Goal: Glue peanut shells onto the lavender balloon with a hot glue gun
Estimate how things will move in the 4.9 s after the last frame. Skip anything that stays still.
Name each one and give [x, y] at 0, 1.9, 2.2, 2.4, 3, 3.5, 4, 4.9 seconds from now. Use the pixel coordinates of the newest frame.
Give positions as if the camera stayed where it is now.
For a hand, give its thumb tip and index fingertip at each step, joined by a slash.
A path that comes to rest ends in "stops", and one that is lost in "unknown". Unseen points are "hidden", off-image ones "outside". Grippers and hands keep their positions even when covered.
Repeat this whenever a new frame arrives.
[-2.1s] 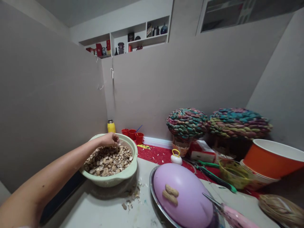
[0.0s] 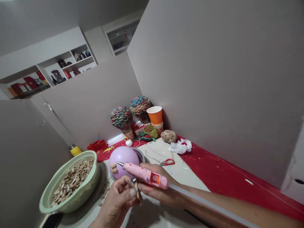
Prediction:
peanut shell: [138, 191] [123, 185] [121, 182] [121, 181] [121, 181] [122, 183] [122, 183] [120, 181]
left hand: [137, 189]/[134, 188] [123, 185]/[120, 186] [121, 185]/[117, 184] [121, 184]/[117, 182] [122, 186]/[118, 181] [122, 188]/[118, 181] [123, 188]/[118, 181] [119, 184]/[115, 178]

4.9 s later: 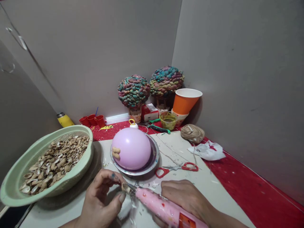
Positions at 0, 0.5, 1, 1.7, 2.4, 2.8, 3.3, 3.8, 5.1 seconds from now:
pink hot glue gun: [169, 210] [168, 211] [167, 211] [167, 215] [168, 214] [168, 215] [168, 214] [166, 214] [162, 211]
peanut shell: [125, 187] [124, 186] [122, 184] [123, 183] [126, 183] [125, 183] [125, 182] [124, 181] [122, 182]
left hand: [123, 189]/[118, 181] [121, 189]/[116, 183] [120, 187]/[114, 180] [120, 186]/[115, 179] [125, 186]/[122, 179] [124, 186]/[120, 178] [122, 184]/[117, 177] [121, 183]/[115, 176] [118, 185]/[112, 176]
right hand: [158, 202]/[174, 214] [157, 201]/[172, 213] [155, 205]/[167, 212] [154, 215]/[167, 216] [156, 212]/[167, 214] [156, 210]/[171, 217] [158, 206]/[175, 217] [158, 204]/[174, 214] [157, 206]/[167, 211]

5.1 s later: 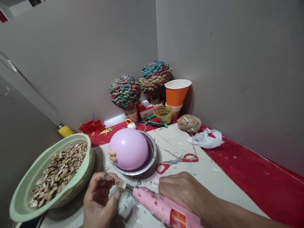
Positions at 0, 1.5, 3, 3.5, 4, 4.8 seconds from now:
pink hot glue gun: [164, 208] [172, 177] [184, 160] stops
lavender balloon: [129, 149] [129, 149] [123, 152] [124, 152] [125, 153] [126, 151]
peanut shell: [121, 185] hidden [95, 182] [82, 177] [96, 164] [114, 147]
right hand: [159, 203]/[169, 207] [159, 179]/[172, 180] [134, 165]/[117, 133] [128, 157]/[122, 127] [132, 160]/[121, 128] [126, 162]/[122, 127]

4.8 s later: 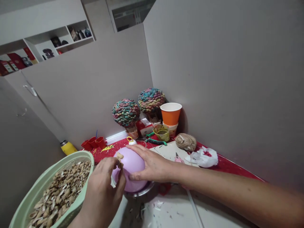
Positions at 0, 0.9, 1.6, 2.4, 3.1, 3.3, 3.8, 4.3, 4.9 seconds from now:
pink hot glue gun: [180, 162] [180, 162] [180, 162] [180, 162] [180, 162] [180, 162] hidden hidden [177, 179]
lavender balloon: [130, 169] [132, 169] [132, 169] [131, 173] [133, 175] [133, 175] [136, 173] [134, 174] [130, 170]
peanut shell: [120, 165] [125, 161] [125, 159] [112, 172] [108, 177] [108, 176] [104, 179] stops
left hand: [120, 171]/[122, 167] [126, 164]/[128, 163] [127, 169]/[127, 159] [119, 156]/[125, 150] [121, 158]/[127, 151] [121, 158]/[128, 152] [120, 158]/[127, 151] [117, 158]/[126, 152] [107, 155]/[112, 147]
right hand: [130, 181]/[126, 146] [133, 181]/[126, 146] [133, 181]/[127, 146] [134, 169]/[123, 167] [132, 170]/[124, 173] [131, 169]/[123, 172] [136, 175]/[122, 162] [135, 190]/[122, 168] [179, 185]/[169, 170]

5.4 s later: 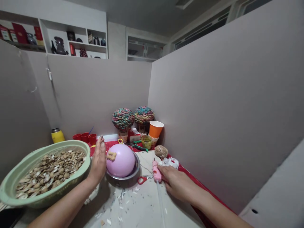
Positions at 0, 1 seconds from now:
left hand: [103, 143]/[103, 136] [108, 180]/[115, 175]

